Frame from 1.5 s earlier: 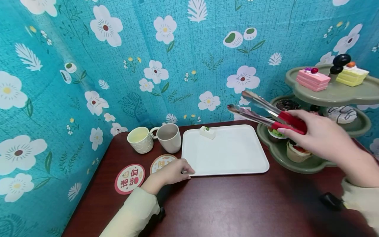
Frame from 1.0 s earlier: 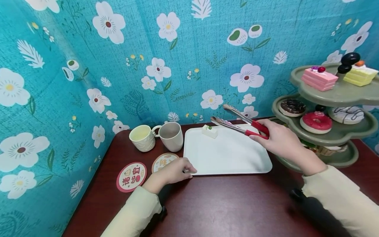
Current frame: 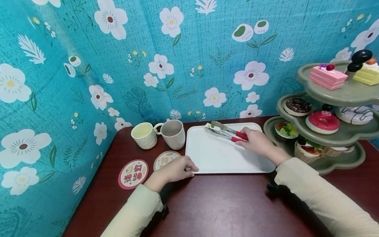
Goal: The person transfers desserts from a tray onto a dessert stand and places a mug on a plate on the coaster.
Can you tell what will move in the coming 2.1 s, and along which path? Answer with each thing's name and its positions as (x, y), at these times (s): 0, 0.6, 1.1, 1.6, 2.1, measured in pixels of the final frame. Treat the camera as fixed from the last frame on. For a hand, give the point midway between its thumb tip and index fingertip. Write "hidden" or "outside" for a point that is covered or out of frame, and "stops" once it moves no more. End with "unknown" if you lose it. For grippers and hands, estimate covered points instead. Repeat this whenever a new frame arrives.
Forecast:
red-handled metal tongs: (231, 134) (228, 135) (230, 134) (233, 135) (239, 139)
white cake slice with green topping: (213, 128) (213, 129) (214, 129) (216, 130) (221, 135)
right hand: (242, 139) (238, 140) (240, 139) (244, 139) (251, 144)

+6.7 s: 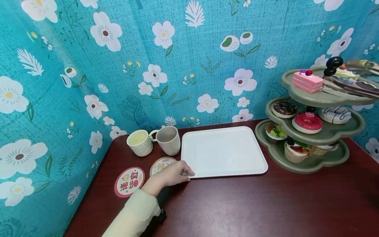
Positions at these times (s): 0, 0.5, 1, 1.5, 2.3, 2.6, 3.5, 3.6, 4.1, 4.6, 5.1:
red-handled metal tongs: hidden hidden (323, 116) (271, 132) (232, 152) (230, 152) (231, 153) stops
round orange-rimmed coaster: (162, 166) (162, 166) (162, 166) (162, 166) (162, 166) (162, 166) (162, 166) (162, 166) (162, 166) (163, 171) (162, 175)
left hand: (194, 178) (195, 178) (195, 178) (195, 178) (194, 177) (194, 178) (187, 173) (182, 171) (161, 163) (161, 162) (161, 168)

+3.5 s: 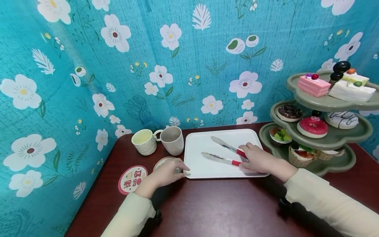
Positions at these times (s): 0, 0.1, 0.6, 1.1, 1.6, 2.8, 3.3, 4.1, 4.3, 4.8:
round orange-rimmed coaster: (163, 164) (163, 164) (163, 164) (166, 170) (165, 174) (180, 197) (191, 202) (208, 204) (213, 204) (230, 204)
left hand: (190, 173) (185, 171) (165, 163) (165, 162) (164, 167) (173, 194) (183, 200) (200, 200) (205, 200) (221, 202)
right hand: (242, 158) (239, 155) (202, 180) (179, 186) (176, 192) (197, 201) (209, 195) (221, 194) (224, 194) (239, 193)

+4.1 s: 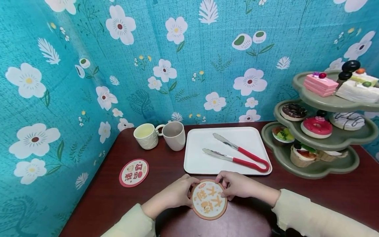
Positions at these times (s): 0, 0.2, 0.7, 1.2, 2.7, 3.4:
round orange-rimmed coaster: (209, 199) (213, 200) (229, 201) (242, 201) (288, 206) (307, 207)
left hand: (200, 196) (205, 196) (221, 198) (233, 198) (224, 163) (195, 154)
right hand: (221, 191) (225, 191) (239, 191) (251, 191) (299, 194) (320, 196)

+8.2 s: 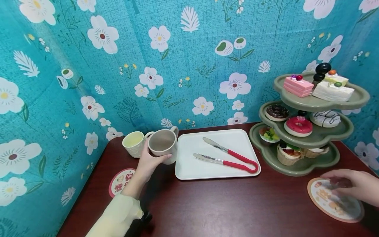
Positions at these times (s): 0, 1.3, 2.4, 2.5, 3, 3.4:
gray-beige mug: (163, 145) (182, 161) (208, 178) (208, 181) (214, 181) (224, 174)
left hand: (166, 145) (185, 159) (209, 174) (209, 176) (215, 175) (211, 168)

